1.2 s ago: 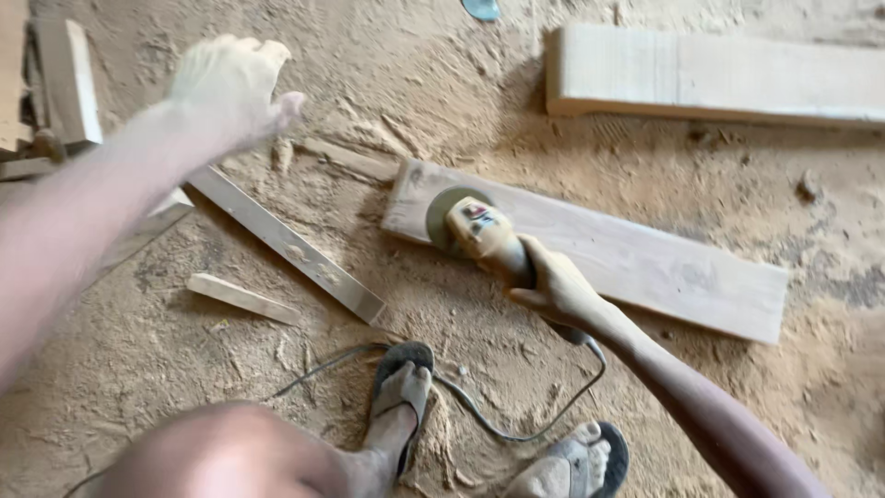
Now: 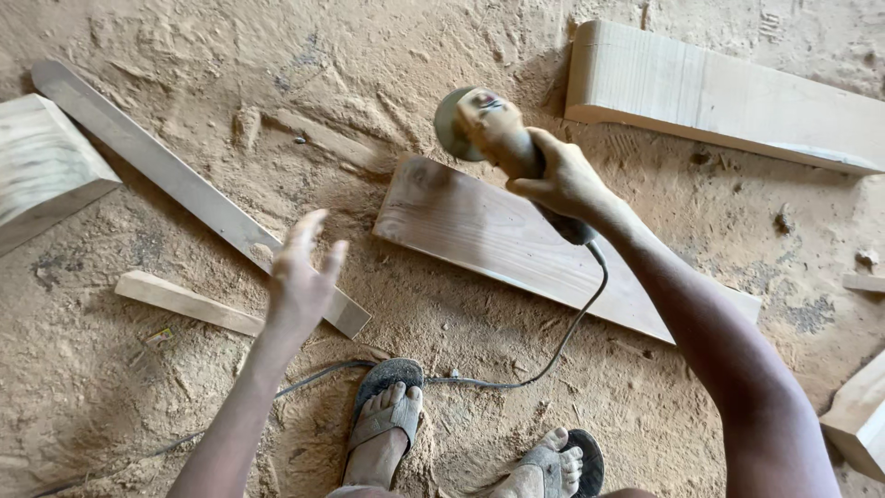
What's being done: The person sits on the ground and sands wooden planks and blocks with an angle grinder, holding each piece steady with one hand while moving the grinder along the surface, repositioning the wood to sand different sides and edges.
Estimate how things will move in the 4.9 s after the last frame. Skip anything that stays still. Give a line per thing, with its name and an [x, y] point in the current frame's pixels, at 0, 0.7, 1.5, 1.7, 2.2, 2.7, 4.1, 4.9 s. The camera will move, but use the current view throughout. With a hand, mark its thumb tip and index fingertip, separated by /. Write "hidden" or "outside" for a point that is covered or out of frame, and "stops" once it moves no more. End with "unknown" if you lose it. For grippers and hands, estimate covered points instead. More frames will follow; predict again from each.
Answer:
angle grinder: [514, 152] [699, 368] outside outside outside outside [592, 401] [726, 474]
long wooden plank with a curved end: [553, 252] [532, 254] [493, 290] [489, 328] [516, 338] [523, 331] [513, 333] [500, 327]
left hand: [341, 242]/[318, 212] [527, 305]/[557, 222] [502, 322]/[526, 264] [480, 333]/[506, 289] [526, 374]/[533, 330] [511, 357]/[515, 297] [369, 316]/[387, 260] [351, 319]/[388, 254]
right hand: [514, 189]/[523, 135] [676, 389]/[693, 367] outside outside outside outside [579, 468]/[627, 403] [695, 493]/[749, 475]

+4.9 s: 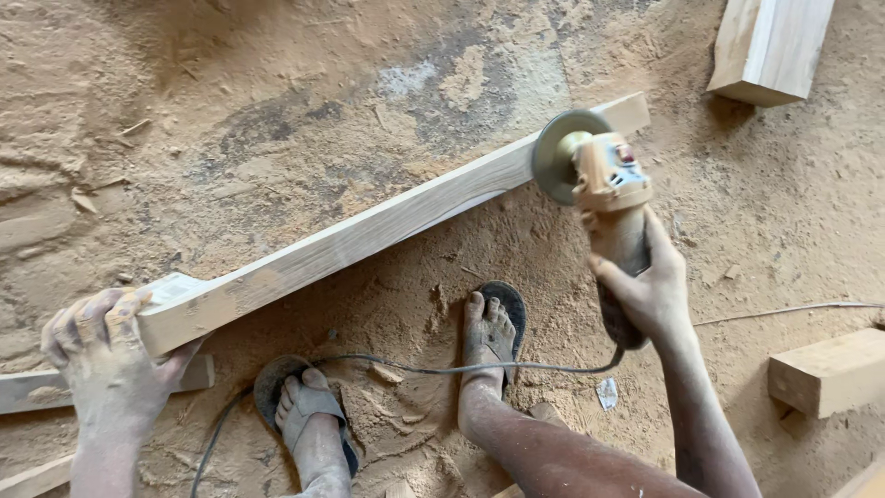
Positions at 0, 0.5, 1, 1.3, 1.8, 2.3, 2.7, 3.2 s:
angle grinder: [613, 219] [679, 198] [537, 245] [393, 288] [232, 345] [367, 304] [483, 281] [527, 270]
long wooden plank with a curved end: [394, 221] [400, 217] [411, 212] [425, 200] [427, 201] [418, 200] [399, 214] [406, 214]
left hand: [191, 360]/[139, 288] [191, 343]/[136, 306] [198, 342]/[79, 280] [172, 380]/[40, 335] [178, 398]/[62, 372] [187, 381]/[70, 354] [213, 353]/[113, 322] [384, 309]/[319, 259]
right hand: [592, 260]/[636, 202] [648, 221]/[678, 187] [526, 303]/[562, 223] [433, 352]/[414, 262] [305, 390]/[255, 300] [418, 354]/[382, 267] [501, 347]/[507, 258] [520, 335]/[538, 261]

